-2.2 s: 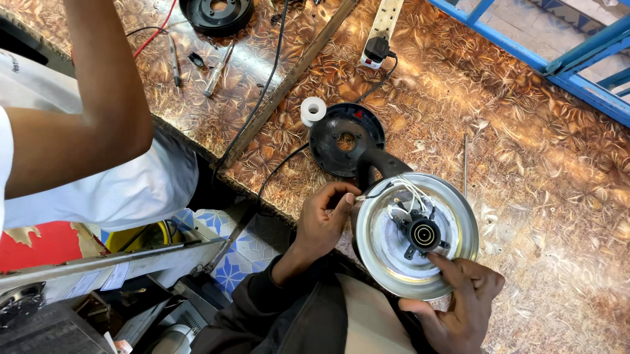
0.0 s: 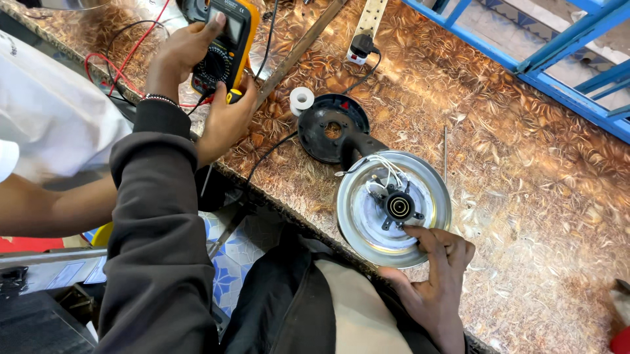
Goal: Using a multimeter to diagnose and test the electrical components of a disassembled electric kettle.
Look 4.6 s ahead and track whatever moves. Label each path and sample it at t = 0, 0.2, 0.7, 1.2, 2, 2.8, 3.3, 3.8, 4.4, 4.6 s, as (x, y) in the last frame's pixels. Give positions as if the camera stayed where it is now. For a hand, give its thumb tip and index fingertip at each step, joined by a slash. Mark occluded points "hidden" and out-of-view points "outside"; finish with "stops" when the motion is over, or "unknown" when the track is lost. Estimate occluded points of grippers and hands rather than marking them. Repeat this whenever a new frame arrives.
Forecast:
steel electric kettle body: (394, 207) (394, 206) (397, 203) (394, 203) (395, 202) (397, 202) (401, 206) (405, 203) (381, 212) (395, 200)
yellow and black multimeter: (223, 47) (227, 50) (247, 55) (269, 106) (294, 127) stops
grey and black test probe: (172, 45) (172, 45) (172, 45) (172, 45) (172, 45) (172, 45) (172, 45) (266, 130) (398, 250) (422, 232)
left hand: (224, 15)/(221, 32) (220, 11)/(223, 19) (232, 8)/(237, 20) (254, 69)/(264, 85) (276, 107)/(280, 111) (156, 53)/(128, 42) (158, 17)/(157, 17) outside (385, 305)/(375, 290) (417, 294)/(403, 280)
right hand: (381, 273)/(406, 231) (380, 270)/(406, 229) (383, 270)/(411, 227) (382, 270)/(408, 227) (380, 269)/(409, 226) (384, 267)/(414, 225) (385, 268)/(413, 231) (389, 269)/(420, 228) (384, 260)/(419, 200) (410, 238)/(411, 197)

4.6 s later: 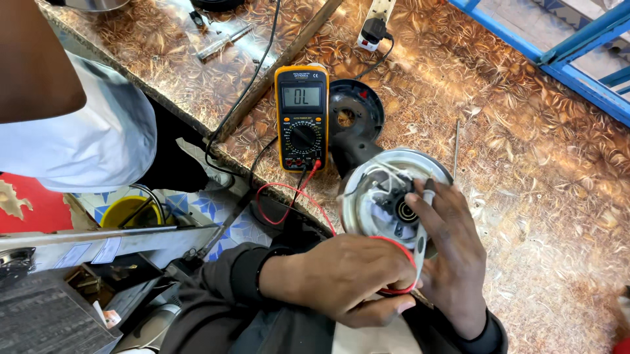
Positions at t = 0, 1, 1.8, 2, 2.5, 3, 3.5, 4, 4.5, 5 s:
steel electric kettle body: (394, 202) (417, 188) (398, 186) (400, 185) (408, 187) (405, 191) (406, 187) stops
grey and red test probe: hidden hidden (359, 224) (373, 208) (293, 164) (327, 184) (336, 159) (339, 161) stops
grey and black test probe: (422, 232) (442, 254) (400, 270) (411, 262) (441, 257) (460, 255) (468, 249) (498, 211) (493, 209) (493, 215)
left hand: (409, 302)/(396, 286) (338, 206)/(342, 198) (339, 252)/(339, 219) (396, 236)/(393, 165) (329, 161)/(331, 158) (371, 173)/(358, 160) (382, 161)/(380, 154) stops
right hand: (407, 242)/(410, 199) (434, 255)/(428, 215) (372, 261)/(376, 237) (384, 251)/(389, 229) (434, 237)/(437, 203) (443, 216)/(454, 190) (452, 210)/(449, 185) (474, 179)/(446, 167) (459, 173)/(440, 164) (458, 171)/(438, 165)

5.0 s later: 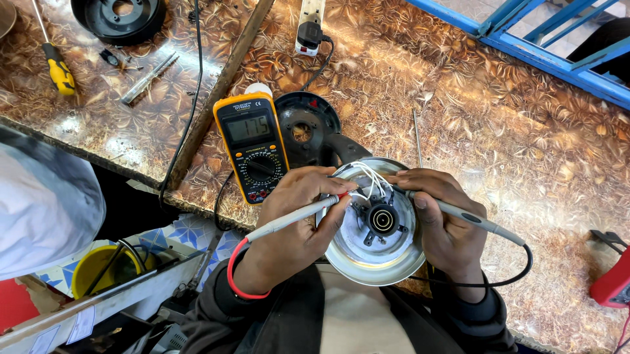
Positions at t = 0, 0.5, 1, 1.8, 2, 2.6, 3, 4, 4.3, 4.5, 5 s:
grey and red test probe: (298, 215) (298, 217) (296, 216) (297, 217) (293, 217) (307, 274) (322, 277) (318, 266) stops
grey and black test probe: (465, 216) (466, 217) (466, 217) (486, 259) (486, 257) (483, 264) (484, 276) (486, 270) stops
left hand: (348, 199)/(343, 193) (347, 199)/(343, 193) (346, 200)/(341, 193) (348, 201)/(341, 195) (345, 201)/(338, 188) (353, 240)/(349, 235) (363, 233)/(357, 228) (361, 224)/(355, 221) stops
right hand: (422, 195)/(402, 186) (422, 194)/(402, 186) (425, 198)/(402, 183) (460, 243)/(439, 229) (459, 242)/(441, 227) (458, 248)/(436, 232) (456, 255)/(439, 237) (455, 243)/(444, 233) stops

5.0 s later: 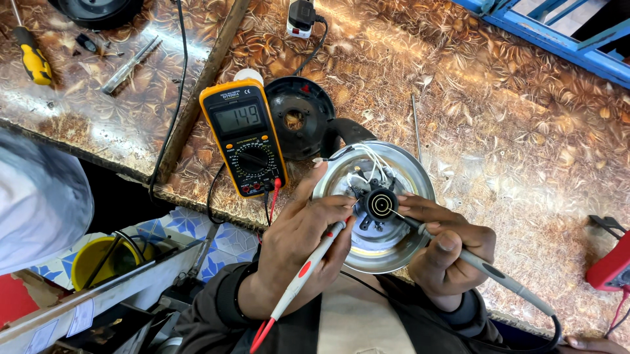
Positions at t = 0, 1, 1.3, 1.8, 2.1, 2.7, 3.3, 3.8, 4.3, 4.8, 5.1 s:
steel electric kettle body: (373, 206) (367, 213) (359, 220) (357, 216) (357, 214) (359, 216) (358, 219) (357, 222) (360, 221) stops
grey and red test probe: (307, 267) (299, 271) (277, 275) (275, 270) (275, 270) (283, 272) (276, 269) (276, 278) (283, 280) stops
grey and black test probe: (484, 267) (498, 254) (478, 266) (465, 269) (463, 269) (459, 275) (465, 276) stops
left hand: (351, 220)/(346, 216) (356, 232)/(348, 230) (344, 238)/(336, 239) (341, 234)/(335, 232) (342, 233)/(335, 231) (348, 231)/(342, 233) (343, 233)/(335, 234) (342, 242)/(335, 241) (347, 239)/(339, 241) (350, 239)/(343, 240) (352, 238)/(346, 240)
right hand: (452, 234)/(440, 226) (468, 231)/(444, 213) (449, 245)/(429, 231) (428, 250)/(412, 230) (425, 249)/(407, 231) (416, 243)/(411, 233) (429, 255)/(413, 238) (427, 259)/(411, 243) (426, 254)/(414, 243) (430, 254)/(414, 240) (428, 246)/(415, 240)

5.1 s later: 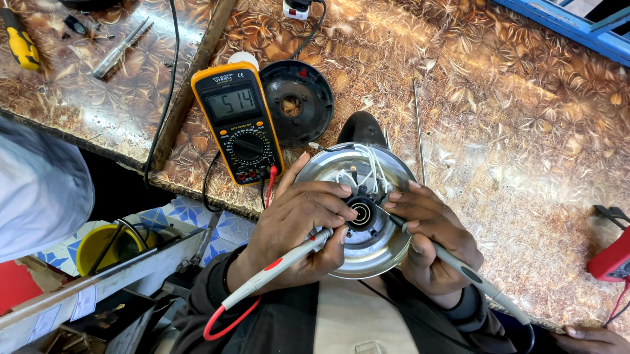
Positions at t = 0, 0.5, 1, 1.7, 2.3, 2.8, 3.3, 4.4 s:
grey and red test probe: (277, 267) (286, 274) stops
grey and black test probe: (461, 268) (482, 263) (474, 265) (474, 268) (474, 266) (471, 270) (488, 269) (469, 271)
right hand: (422, 236)/(410, 230) (448, 253)/(426, 233) (436, 252)/(414, 233) (432, 240)/(414, 235) (432, 240)/(414, 233) (429, 250)/(413, 236) (451, 240)/(430, 227) (429, 241)/(419, 228)

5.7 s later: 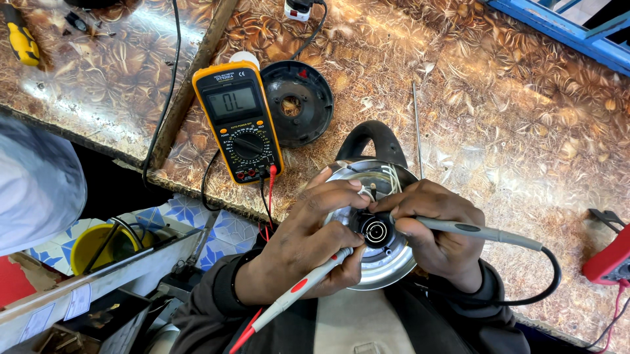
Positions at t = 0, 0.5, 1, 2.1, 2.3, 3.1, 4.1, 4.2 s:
grey and red test probe: (301, 287) (301, 285) (300, 282) (295, 286) (294, 286) (292, 281) (299, 235) (299, 237)
grey and black test probe: (461, 228) (461, 227) (488, 215) (464, 227) (461, 229) (498, 234) (500, 248) (498, 249)
left hand: (361, 246)/(355, 244) (360, 243)/(356, 240) (364, 243)/(356, 238) (357, 244)/(352, 239) (358, 244)/(351, 239) (359, 240)/(349, 234) (362, 208)/(354, 199) (359, 208)/(353, 200)
right hand: (397, 225)/(392, 215) (398, 230)/(394, 214) (448, 214)/(426, 209) (401, 225)/(396, 216) (397, 228)/(394, 219) (467, 217)/(445, 205) (477, 230)/(452, 212) (473, 231)/(449, 213)

